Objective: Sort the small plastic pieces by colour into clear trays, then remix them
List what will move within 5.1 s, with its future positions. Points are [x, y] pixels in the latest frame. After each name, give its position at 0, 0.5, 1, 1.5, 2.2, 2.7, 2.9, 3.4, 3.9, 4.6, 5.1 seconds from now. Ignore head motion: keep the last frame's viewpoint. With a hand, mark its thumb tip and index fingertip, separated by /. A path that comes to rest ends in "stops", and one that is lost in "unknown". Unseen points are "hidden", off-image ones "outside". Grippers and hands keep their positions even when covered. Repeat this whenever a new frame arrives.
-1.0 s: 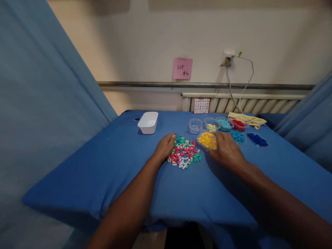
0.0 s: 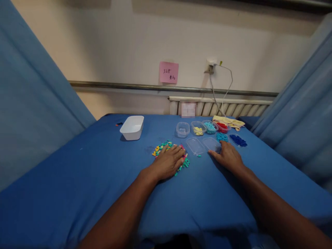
small empty clear tub: [183, 129] [183, 129] [183, 129] [181, 130] [162, 127] stops
clear plastic lid: [196, 146] [196, 146] [196, 146] [196, 146] [196, 146] [196, 146] [196, 146] [193, 145] [197, 145] [173, 135] [119, 156]
clear plastic lid: [211, 145] [207, 146] [207, 146] [207, 146] [207, 146] [212, 143] [212, 142] [200, 142] [197, 145] [175, 134] [120, 156]
pile of mixed-colour plastic pieces: [173, 156] [174, 157] [174, 159] [174, 159] [174, 157] [167, 151] [173, 160] stops
left hand: [184, 161]/[187, 154] [184, 160]/[185, 151] [185, 159]/[186, 152] [185, 159]/[186, 152] [184, 160]/[185, 151] [191, 156]/[193, 150] [204, 166]/[206, 165] [175, 143]/[177, 142] [162, 139]/[164, 138] [167, 137]/[163, 131] [113, 154]/[113, 149]
right hand: [211, 151]/[220, 143] [203, 138]/[204, 132] [199, 130]/[197, 130] [186, 135]/[184, 132] [182, 140]/[182, 136] [210, 151]/[212, 150] [211, 150]/[211, 151] [197, 150]/[197, 152] [195, 152]/[198, 150] [187, 146]/[189, 137] [233, 144]/[245, 140]

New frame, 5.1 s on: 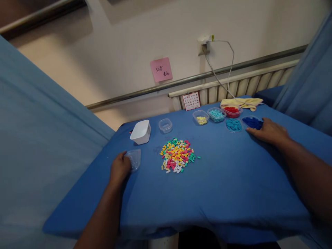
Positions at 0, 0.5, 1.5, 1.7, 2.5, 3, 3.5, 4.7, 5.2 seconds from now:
clear plastic lid: [253, 123] [257, 120] [176, 141] [180, 138] [215, 134] [215, 134] [207, 138] [165, 134] [133, 161]
clear lid of teal pieces: [234, 125] [234, 125] [234, 125] [234, 125] [229, 122] [239, 124] [250, 126] stops
dark blue plastic pieces: [253, 123] [258, 120] [179, 153] stops
left hand: [129, 159]/[129, 154] [176, 154]/[173, 145] [168, 144]/[170, 138] [172, 146]/[174, 139] [184, 151]/[183, 143] [188, 152]/[185, 142] [175, 143]/[172, 137] [158, 136]/[154, 130] [126, 163]/[125, 155]
right hand: [247, 127]/[262, 120] [252, 125]/[265, 112] [187, 148]/[175, 141] [189, 145]/[176, 137] [222, 124]/[233, 120] [227, 127]/[235, 118] [208, 144]/[212, 130] [194, 141]/[192, 136] [196, 142]/[194, 140]

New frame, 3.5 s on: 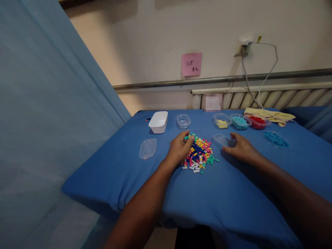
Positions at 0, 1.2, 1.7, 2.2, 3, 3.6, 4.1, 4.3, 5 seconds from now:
clear plastic lid: [223, 141] [184, 126] [147, 145] [153, 142] [164, 140] [166, 140] [155, 142] [154, 141] [159, 141]
left hand: [193, 137]/[190, 131] [178, 126]/[173, 120] [140, 145]/[140, 137] [155, 141]/[151, 139] [191, 137]/[186, 135] [168, 145]/[163, 136] [154, 146]/[150, 141] [155, 147]/[151, 141] [187, 140]/[183, 135]
right hand: [224, 147]/[230, 134] [212, 140]/[210, 135] [213, 142]/[211, 139] [213, 144]/[209, 141] [214, 141]/[209, 143] [213, 143]/[209, 144] stops

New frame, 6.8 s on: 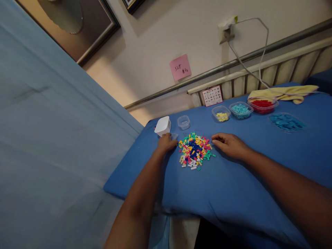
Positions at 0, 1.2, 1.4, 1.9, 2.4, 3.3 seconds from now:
clear plastic lid: [173, 138] [156, 152] stops
clear plastic lid: [173, 138] [157, 151] stops
pile of mixed-colour plastic pieces: [195, 151] [196, 151] [198, 151] [199, 151] [201, 153] [205, 143]
left hand: [175, 141]/[170, 135] [188, 137]/[187, 136] [197, 132]/[197, 143] [200, 166]/[191, 143] [203, 152]/[191, 135] [229, 163]/[225, 150]
right hand: [212, 142]/[210, 142] [204, 154]/[203, 145] [204, 150]/[203, 141] [205, 135]/[206, 133] [193, 137]/[188, 135] [219, 132]/[216, 137]

